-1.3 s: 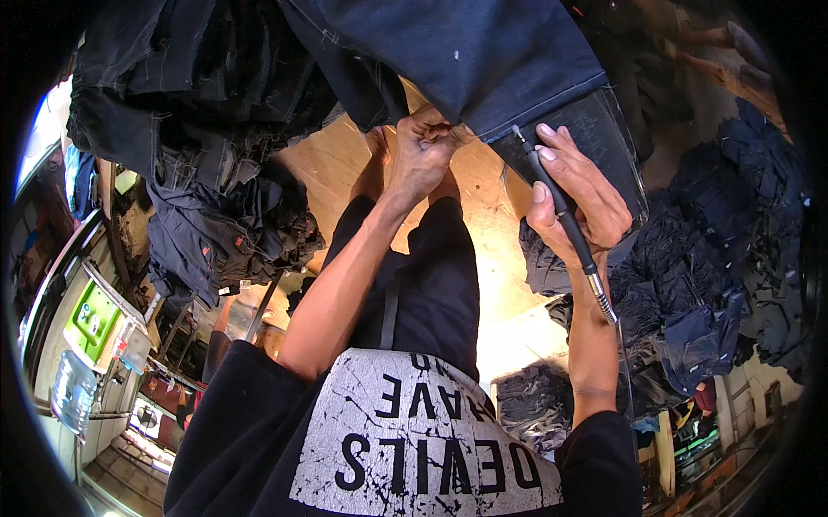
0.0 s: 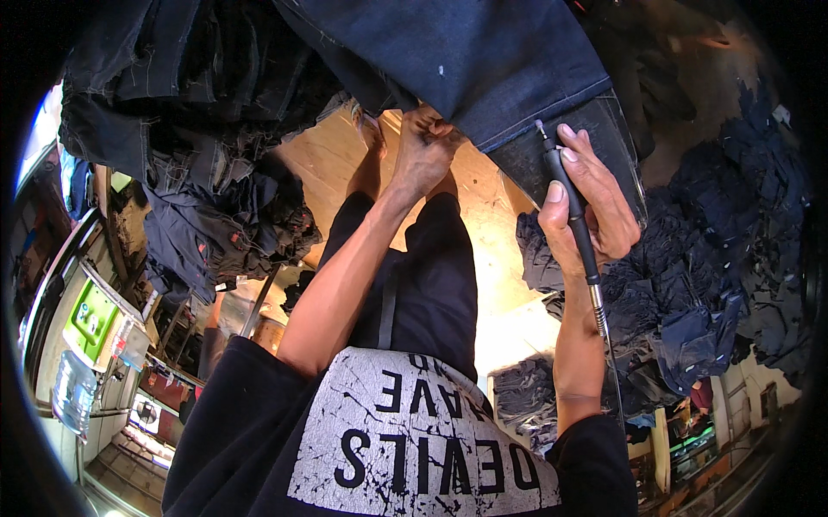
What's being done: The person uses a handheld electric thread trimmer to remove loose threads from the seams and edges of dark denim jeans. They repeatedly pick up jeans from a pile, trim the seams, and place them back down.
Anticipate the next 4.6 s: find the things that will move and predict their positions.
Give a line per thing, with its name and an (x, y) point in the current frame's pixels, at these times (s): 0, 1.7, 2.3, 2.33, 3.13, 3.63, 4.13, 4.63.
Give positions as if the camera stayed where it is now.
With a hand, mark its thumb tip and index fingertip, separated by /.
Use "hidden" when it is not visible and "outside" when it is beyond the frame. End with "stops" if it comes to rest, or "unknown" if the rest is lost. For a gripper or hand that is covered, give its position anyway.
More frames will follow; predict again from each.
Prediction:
black handheld electric trimmer: (572, 207) (542, 229) (615, 165) (601, 158) (711, 231) (685, 307) (514, 138) (646, 82)
dark denim shorts: (472, 54) (473, 53) (442, 8) (439, 3) (618, 216) (648, 242) outside outside
left hand: (462, 134)/(435, 141) (467, 131)/(457, 137) outside outside (599, 143)/(575, 127) (644, 145)/(622, 138) unknown
right hand: (557, 181)/(564, 146) (528, 203)/(522, 172) (574, 90)/(626, 78) (574, 90)/(621, 78) (715, 225)/(723, 218) (692, 266)/(704, 270) (462, 95)/(493, 64) (631, 45)/(638, 31)

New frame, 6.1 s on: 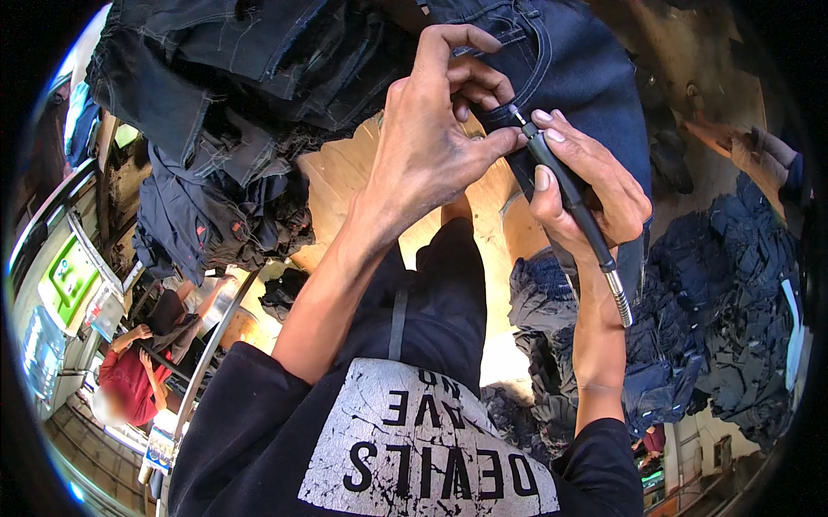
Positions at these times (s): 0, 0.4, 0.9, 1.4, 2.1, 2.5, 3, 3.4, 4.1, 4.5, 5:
black handheld electric trimmer: (572, 200) (576, 196) (581, 189) (586, 186) (591, 181) (595, 174) (591, 188) (581, 189) (614, 260) (615, 273) (581, 278)
dark denim shorts: (569, 78) (572, 79) (567, 75) (571, 74) (574, 70) (573, 72) (573, 78) (571, 79) (547, 67) (554, 94) (556, 133)
left hand: (510, 137)/(489, 45) (513, 136)/(483, 43) (521, 140)/(478, 43) (518, 139)/(479, 47) (523, 142)/(485, 47) (518, 138)/(483, 50) (518, 138)/(483, 46) (518, 140)/(479, 51) (563, 161)/(466, 99) (545, 196)/(515, 168) (535, 205)/(502, 205)
right hand: (540, 160)/(551, 133) (547, 159)/(558, 129) (557, 157)/(566, 125) (559, 152)/(574, 121) (566, 148)/(586, 117) (564, 137)/(587, 108) (563, 150)/(583, 117) (555, 157)/(570, 123) (601, 213)/(613, 199) (603, 238)/(619, 222) (563, 246)/(574, 229)

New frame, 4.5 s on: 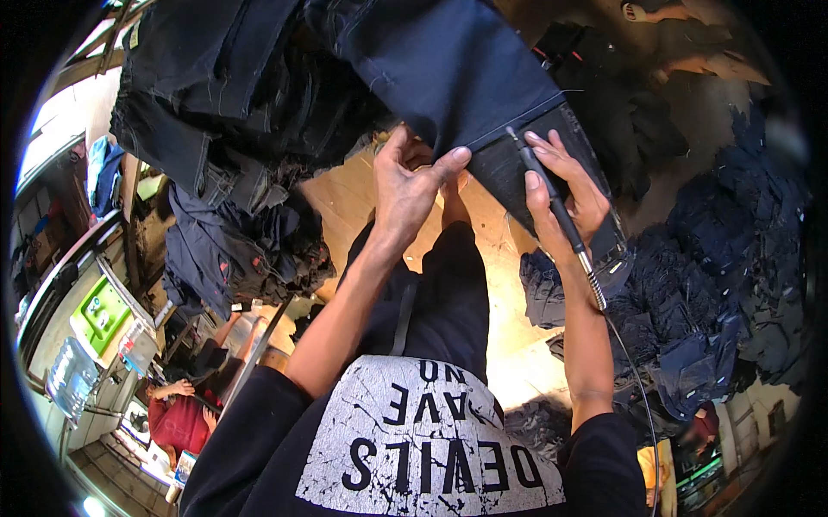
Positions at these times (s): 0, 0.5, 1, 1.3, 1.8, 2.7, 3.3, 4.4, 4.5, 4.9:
black handheld electric trimmer: (554, 200) (522, 216) (523, 216) (525, 213) (529, 211) (526, 216) (533, 213) (541, 208) stops
dark denim shorts: (446, 67) (462, 96) (464, 97) (464, 96) (466, 97) (467, 102) (467, 103) (473, 105) stops
left hand: (467, 152)/(441, 139) (464, 163)/(439, 174) (462, 165)/(442, 172) (461, 163)/(448, 162) (458, 167)/(451, 152) (463, 166)/(446, 165) (458, 166)/(451, 151) (456, 172)/(455, 159) (453, 176)/(455, 167) (450, 176)/(455, 165)
right hand: (530, 170)/(536, 148) (499, 192)/(498, 170) (499, 191)/(499, 169) (501, 192)/(504, 167) (508, 188)/(512, 163) (507, 193)/(507, 171) (514, 192)/(516, 168) (527, 189)/(531, 164) (529, 190)/(532, 163) (533, 187)/(538, 162)

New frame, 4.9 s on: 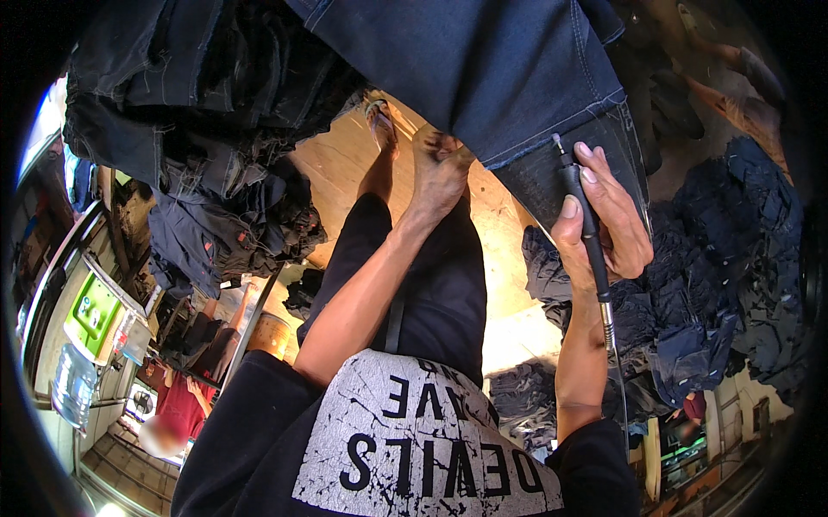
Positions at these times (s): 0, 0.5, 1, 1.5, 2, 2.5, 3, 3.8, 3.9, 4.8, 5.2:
black handheld electric trimmer: (586, 222) (591, 222) (597, 222) (604, 217) (654, 188) (651, 259) (655, 377) (533, 333) (545, 326) (591, 335) (532, 280)
dark denim shorts: (489, 71) (490, 74) (493, 73) (504, 70) (488, 14) (532, 81) (573, 272) (590, 256) stops
dark denim shorts: (172, 71) (172, 71) (172, 71) (172, 71) (172, 71) (172, 71) (172, 71) (172, 71) (172, 71) (560, 205) (555, 153)
left hand: (457, 153)/(464, 141) (480, 134)/(452, 105) (473, 149)/(459, 154) (491, 132)/(484, 126) outside (582, 170)/(577, 100) (522, 480)/(525, 464) (306, 280)/(320, 271) (364, 313)/(385, 308) (640, 234)/(645, 244) (615, 73)/(657, 84)
right hand: (570, 193)/(582, 165) (583, 192)/(590, 164) (585, 191)/(601, 163) (605, 192)/(618, 164) (622, 130)/(662, 124) (667, 237)/(673, 225) (673, 357)/(682, 355) (548, 318)/(553, 316) (559, 309)/(565, 312) (597, 319)/(617, 326) (528, 269)/(560, 269)

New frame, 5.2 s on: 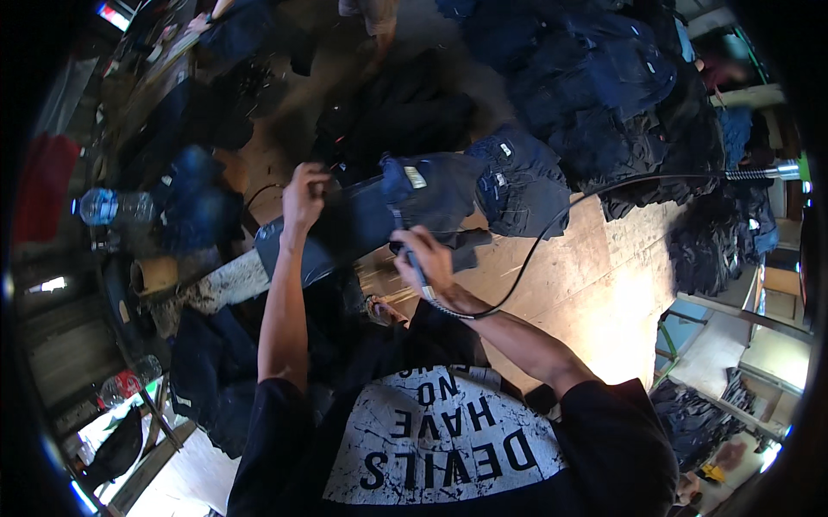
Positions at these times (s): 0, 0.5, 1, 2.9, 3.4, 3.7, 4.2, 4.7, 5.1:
black handheld electric trimmer: (410, 256) (360, 290) (366, 205) (333, 256) (329, 253) (331, 250) (329, 247) (330, 243) (335, 238)
dark denim shorts: (420, 200) (381, 208) (313, 242) (300, 245) stops
left hand: (325, 190)/(327, 169) (317, 202)/(328, 197) (308, 266)/(283, 253) (310, 268)/(277, 261) (307, 266)/(273, 261) (306, 267)/(274, 261) (307, 268)/(275, 262) (309, 268)/(273, 261) (313, 273)/(278, 265)
right hand: (407, 256)/(400, 241) (349, 280)/(341, 269) (338, 204)/(335, 195) (326, 260)/(309, 255) (324, 255)/(305, 250) (326, 255)/(307, 249) (323, 252)/(307, 244) (321, 248)/(309, 236) (325, 243)/(312, 232)

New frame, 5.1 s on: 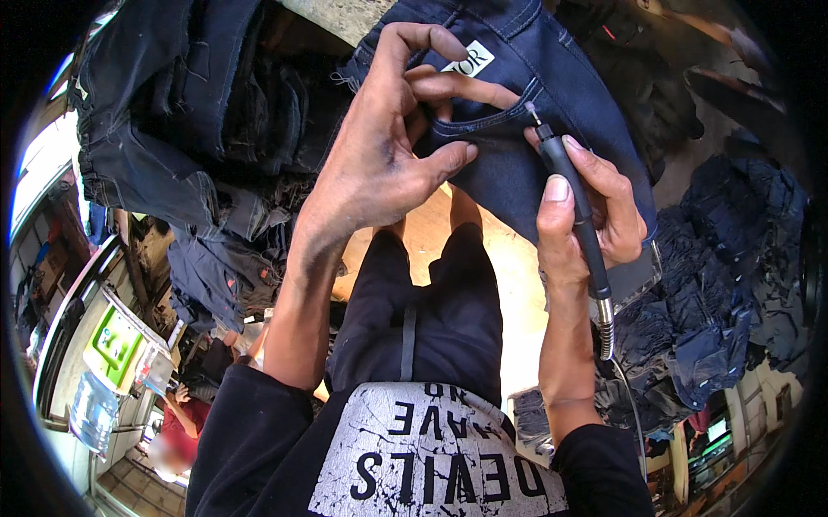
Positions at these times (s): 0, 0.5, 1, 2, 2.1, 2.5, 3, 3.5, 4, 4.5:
black handheld electric trimmer: (578, 211) (586, 203) (582, 206) (643, 212) (641, 227) (574, 285) stops
dark denim shorts: (537, 110) (531, 110) (523, 104) (473, 93) (468, 97) (494, 122) (496, 129) (497, 135) stops
left hand: (466, 148)/(454, 63) (468, 145)/(463, 63) (476, 146)/(460, 66) (517, 199)/(480, 186) (527, 193)/(496, 188) (510, 211)/(494, 215) (506, 208)/(497, 209) (508, 212)/(499, 211) (500, 206)/(494, 205) (500, 209)/(493, 212)
right hand: (553, 176)/(572, 141) (565, 163)/(579, 131) (561, 168)/(572, 134) (608, 161)/(635, 144) (612, 176)/(630, 158) (558, 249)/(568, 232) (544, 254)/(550, 238) (553, 251)/(557, 232) stops

